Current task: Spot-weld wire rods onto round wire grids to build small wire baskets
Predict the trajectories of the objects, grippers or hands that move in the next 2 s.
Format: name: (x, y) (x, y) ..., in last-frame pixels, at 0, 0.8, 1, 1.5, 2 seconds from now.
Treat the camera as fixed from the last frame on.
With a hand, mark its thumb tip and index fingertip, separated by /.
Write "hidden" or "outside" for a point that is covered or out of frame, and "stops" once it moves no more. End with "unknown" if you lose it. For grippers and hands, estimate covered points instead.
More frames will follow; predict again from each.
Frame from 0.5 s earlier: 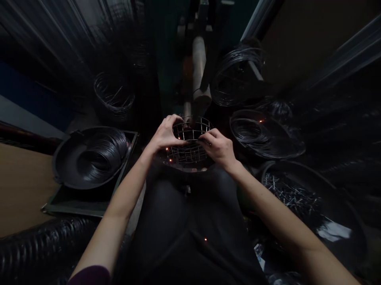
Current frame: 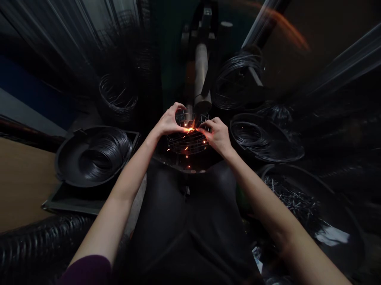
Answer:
small round wire basket: (188, 136) (184, 148) (189, 153) (192, 148) (190, 144)
left hand: (188, 132)/(185, 108) (176, 157)/(175, 137) (181, 160)/(183, 143) (187, 154)/(188, 137) (186, 147)/(187, 130)
right hand: (200, 127)/(200, 127) (207, 172)/(204, 164) (191, 156)/(191, 156) (198, 153)/(192, 148) (197, 145)/(192, 143)

